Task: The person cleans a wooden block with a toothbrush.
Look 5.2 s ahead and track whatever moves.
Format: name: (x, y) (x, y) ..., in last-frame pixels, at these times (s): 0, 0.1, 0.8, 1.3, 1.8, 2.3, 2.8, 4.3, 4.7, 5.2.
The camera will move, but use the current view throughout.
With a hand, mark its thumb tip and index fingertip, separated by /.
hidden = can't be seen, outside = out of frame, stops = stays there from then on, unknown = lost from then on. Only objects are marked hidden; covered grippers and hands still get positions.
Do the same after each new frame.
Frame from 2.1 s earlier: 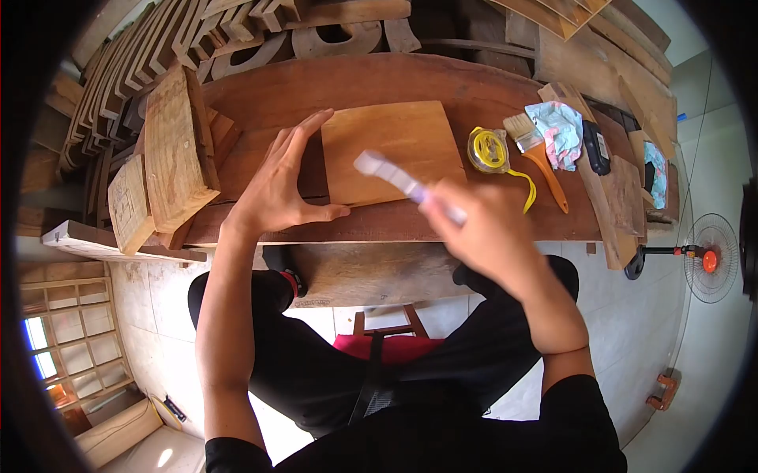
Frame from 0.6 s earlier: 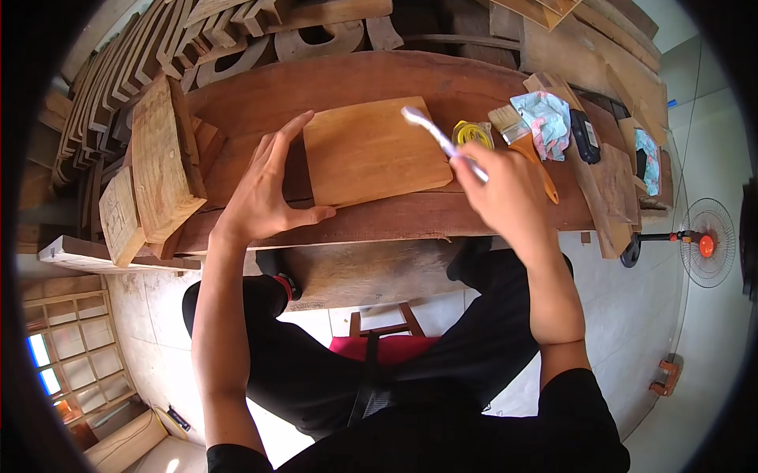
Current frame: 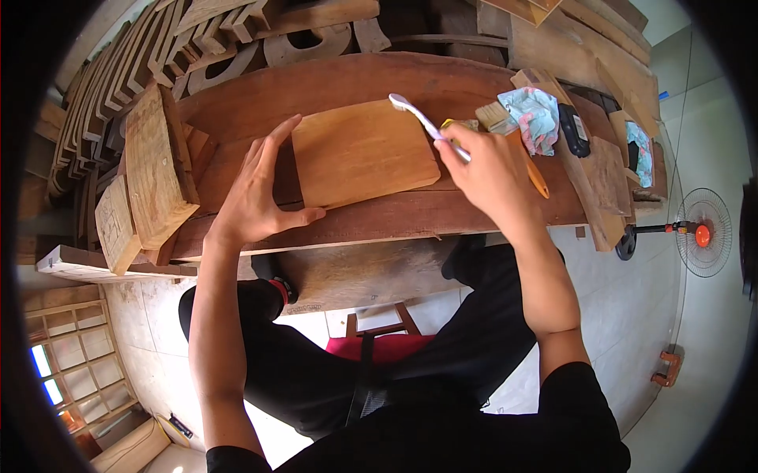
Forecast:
white and lilac toothbrush: (431, 128) (414, 143) (435, 126) (439, 124) (357, 213) (360, 225) (396, 182) (402, 176) (447, 128) (428, 170)
right hand: (436, 145)/(443, 149) (424, 157)/(434, 159) (445, 140)/(452, 143) (446, 135)/(452, 141) (379, 231)/(382, 218) (379, 239)/(383, 230) (412, 196)/(419, 193) (415, 189)/(419, 184) (458, 143)/(463, 141) (442, 185)/(442, 178)

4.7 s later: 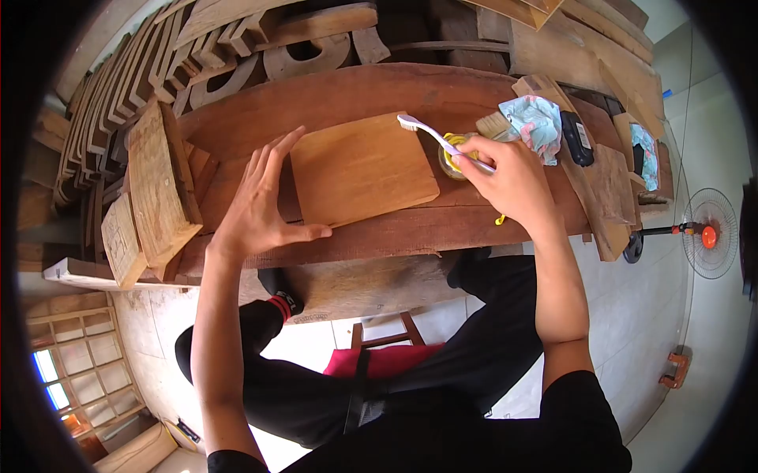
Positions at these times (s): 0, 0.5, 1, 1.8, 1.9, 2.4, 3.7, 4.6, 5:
white and lilac toothbrush: (445, 143) (426, 188) (444, 164) (407, 198) (440, 158) (451, 148) (406, 187) (393, 191) (442, 151)
left hand: (325, 234)/(299, 128) (326, 233)/(285, 138) (326, 232)/(288, 138) stops
right hand: (457, 159)/(462, 156) (440, 204)/(441, 196) (455, 180)/(455, 174) (432, 205)/(432, 195) (452, 176)/(455, 171) (461, 167)/(467, 163) (420, 204)/(426, 195) (410, 197)/(416, 197) (448, 164)/(454, 163)

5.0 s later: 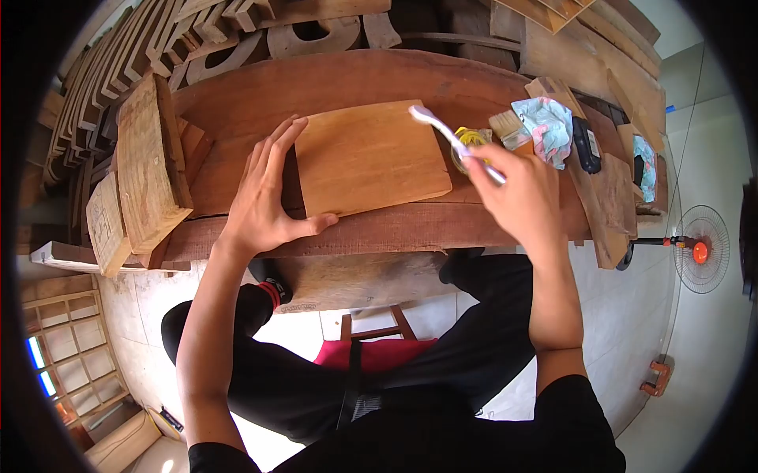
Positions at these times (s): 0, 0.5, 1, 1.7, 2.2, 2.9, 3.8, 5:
white and lilac toothbrush: (458, 145) (396, 218) (437, 179) (425, 211) (448, 177) (415, 213) (470, 177) (501, 185)
right hand: (464, 160)/(469, 159) (415, 233)/(419, 224) (452, 197)/(456, 191) (443, 229)/(444, 215) (461, 197)/(465, 187) (433, 227)/(433, 217) (485, 192)/(484, 184) (512, 204)/(514, 192)

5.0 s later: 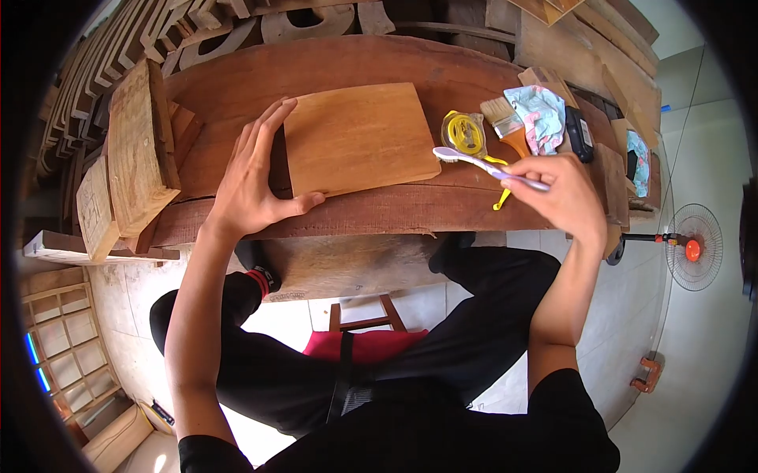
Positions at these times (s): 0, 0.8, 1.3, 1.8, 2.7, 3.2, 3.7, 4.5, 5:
white and lilac toothbrush: (491, 169) (490, 177) (485, 185) (472, 154) (453, 177) (479, 158) (472, 175) (476, 177) (485, 176)
right hand: (503, 188)/(505, 177) (503, 189)/(503, 174) (500, 195)/(497, 180) (477, 178)/(475, 169) (474, 189)/(471, 175) (482, 178)/(479, 170) (490, 187)/(488, 174) (495, 182)/(496, 171) (499, 185)/(497, 172)

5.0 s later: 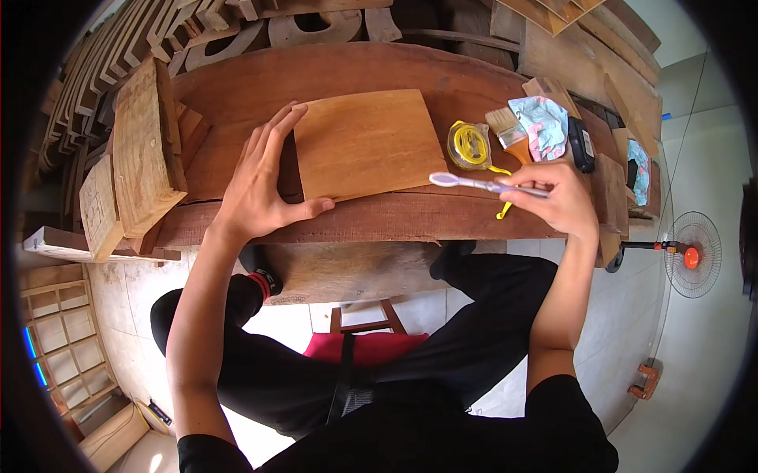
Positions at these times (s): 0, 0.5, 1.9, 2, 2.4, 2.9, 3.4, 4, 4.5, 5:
white and lilac toothbrush: (489, 186) (470, 185) (443, 189) (454, 176) (470, 159) (439, 188) (475, 149) (462, 157) (406, 202) (459, 142)
right hand: (503, 195)/(501, 183) (490, 191)/(490, 183) (465, 197)/(462, 185) (472, 187)/(470, 178) (475, 181)/(472, 171) (460, 197)/(460, 188) (474, 173)/(476, 164) (468, 174)/(471, 166) (436, 202)/(438, 193) (460, 165)/(466, 160)

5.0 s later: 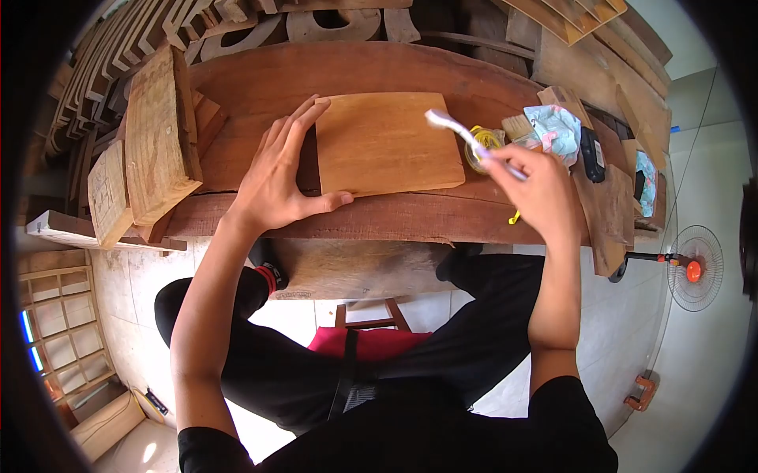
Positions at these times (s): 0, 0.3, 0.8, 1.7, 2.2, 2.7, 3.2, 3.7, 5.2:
white and lilac toothbrush: (477, 147) (456, 157) (452, 159) (460, 146) (472, 150) (482, 127) (375, 218) (482, 128) (395, 155)
left hand: (345, 200)/(323, 99) (342, 199)/(323, 98) (342, 199)/(322, 97) (346, 206)/(327, 100) (346, 205)/(327, 99) (348, 206)/(323, 100) (348, 204)/(325, 100) (350, 208)/(317, 95) (320, 174)/(298, 93)
right hand: (478, 170)/(483, 165) (468, 178)/(473, 172) (461, 181)/(468, 173) (455, 169)/(466, 173) (481, 156)/(490, 165) (474, 150)/(476, 146) (410, 216)/(411, 204) (477, 151)/(479, 151) (416, 164)/(419, 157)

